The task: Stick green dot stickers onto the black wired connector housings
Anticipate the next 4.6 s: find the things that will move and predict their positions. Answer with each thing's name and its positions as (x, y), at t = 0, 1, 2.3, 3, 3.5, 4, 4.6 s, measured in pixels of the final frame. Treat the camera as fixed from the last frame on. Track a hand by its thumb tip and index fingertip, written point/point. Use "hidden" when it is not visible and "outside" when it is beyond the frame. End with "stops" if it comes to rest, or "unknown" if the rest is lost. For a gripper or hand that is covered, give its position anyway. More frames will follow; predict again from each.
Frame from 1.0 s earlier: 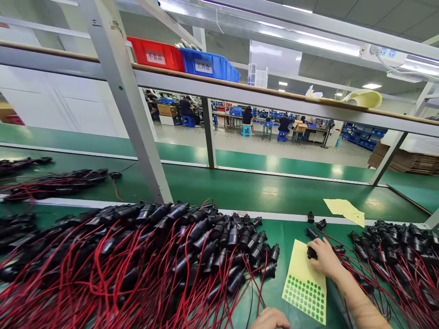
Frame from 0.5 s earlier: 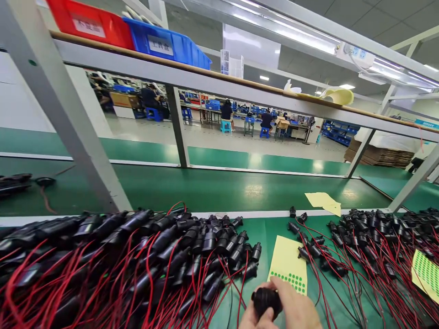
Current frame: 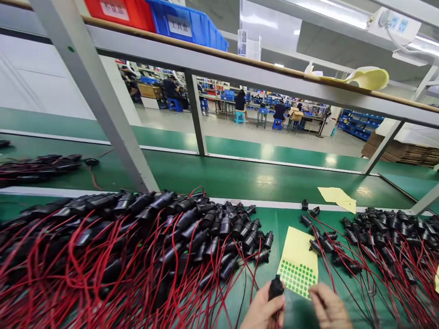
black wired connector housing: (276, 291) (282, 303) (282, 301) (282, 300) (283, 301) (277, 285) (277, 265)
left hand: (288, 296)/(286, 290) (293, 316)/(286, 300) (286, 310)/(286, 298) (283, 318)/(285, 295) (283, 321)/(287, 301) (278, 300)/(279, 285) (273, 274)/(276, 267)
right hand: (313, 287)/(309, 292) (299, 292)/(299, 300) (288, 297)/(289, 299) (289, 309)/(282, 305) (293, 315)/(286, 307) (304, 303)/(298, 299) (308, 275)/(305, 276)

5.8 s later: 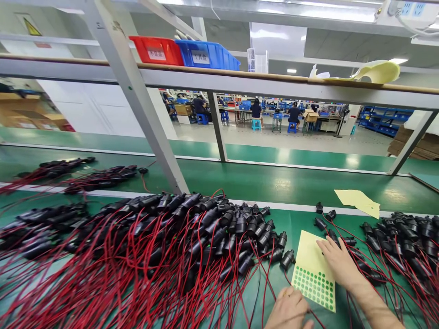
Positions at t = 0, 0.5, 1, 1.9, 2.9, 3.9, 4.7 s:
black wired connector housing: (330, 250) (333, 254) (289, 301) (286, 303) (289, 302) stops
left hand: (309, 328)/(306, 314) (317, 326)/(315, 319) (297, 319)/(299, 302) (300, 317)/(290, 304) (294, 313)/(293, 303) (292, 319)/(294, 301) (292, 315)/(293, 301)
right hand: (337, 261)/(316, 243) (349, 265)/(321, 246) (309, 312)/(303, 276) (301, 301)/(301, 307) (297, 304)/(297, 312) (300, 315)/(291, 307) (295, 318)/(290, 307)

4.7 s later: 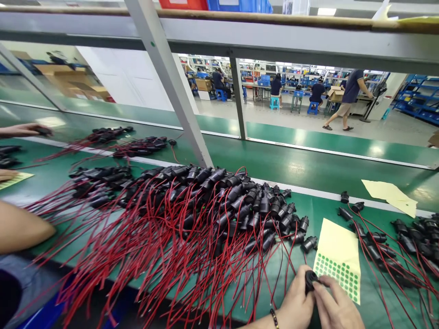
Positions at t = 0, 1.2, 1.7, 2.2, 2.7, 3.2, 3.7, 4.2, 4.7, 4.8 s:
black wired connector housing: (311, 281) (297, 210) hidden hidden hidden hidden hidden hidden hidden hidden
black wired connector housing: (344, 215) (344, 213) (327, 258) (315, 283) (319, 286) (321, 291) stops
left hand: (312, 294)/(314, 282) (315, 235)/(317, 222) (324, 263)/(325, 249) (325, 292)/(319, 283) (325, 303)/(324, 274) (329, 312)/(328, 292) (331, 316)/(325, 286) (331, 313)/(323, 289) stops
right hand: (316, 298)/(311, 287) (341, 212)/(345, 207) (327, 260)/(328, 242) (352, 264)/(347, 266) (351, 268)/(347, 269) (350, 271)/(347, 273) (355, 273)/(356, 282) (329, 296)/(328, 305) stops

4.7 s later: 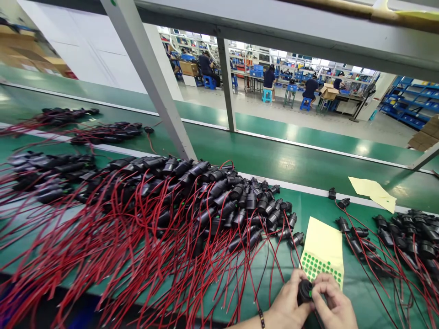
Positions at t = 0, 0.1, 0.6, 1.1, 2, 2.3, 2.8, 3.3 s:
right hand: (313, 291)/(311, 299) (312, 292)/(311, 300) (313, 296)/(309, 293) (315, 301)/(308, 296) (315, 297)/(314, 303) (315, 294)/(317, 304) (316, 294)/(316, 302) (317, 294)/(320, 301)

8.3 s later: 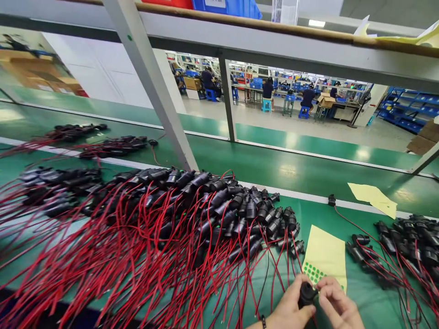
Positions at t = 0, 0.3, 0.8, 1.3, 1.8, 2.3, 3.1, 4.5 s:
left hand: (320, 315)/(311, 293) (319, 310)/(314, 295) (317, 309)/(314, 296) (310, 311)/(313, 299) (315, 311)/(312, 297) (309, 315)/(314, 296) (312, 314)/(316, 301) (314, 316)/(315, 301)
right hand: (320, 298)/(321, 305) (316, 299)/(315, 309) (315, 297)/(315, 307) (314, 297)/(315, 307) (318, 306)/(312, 301) (320, 311)/(310, 303) (317, 302)/(314, 304) (320, 303)/(318, 309)

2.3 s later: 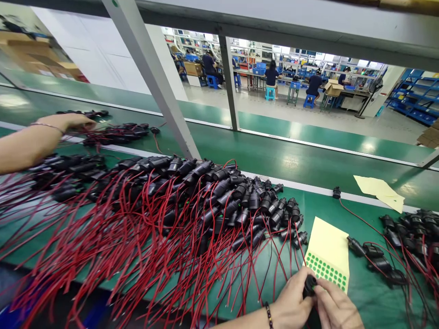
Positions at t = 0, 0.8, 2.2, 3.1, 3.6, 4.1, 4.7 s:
black wired connector housing: (310, 285) (311, 288) (311, 289) (311, 287) (311, 292) (281, 198) hidden
left hand: (310, 303)/(315, 287) (313, 303)/(317, 291) (315, 304)/(317, 291) (312, 306)/(316, 289) (311, 307)/(316, 287) (292, 212)/(292, 206) (322, 299)/(327, 276)
right hand: (321, 300)/(311, 292) (318, 292)/(315, 294) (321, 294)/(320, 299) (323, 304)/(315, 295) (324, 302)/(314, 297) unknown

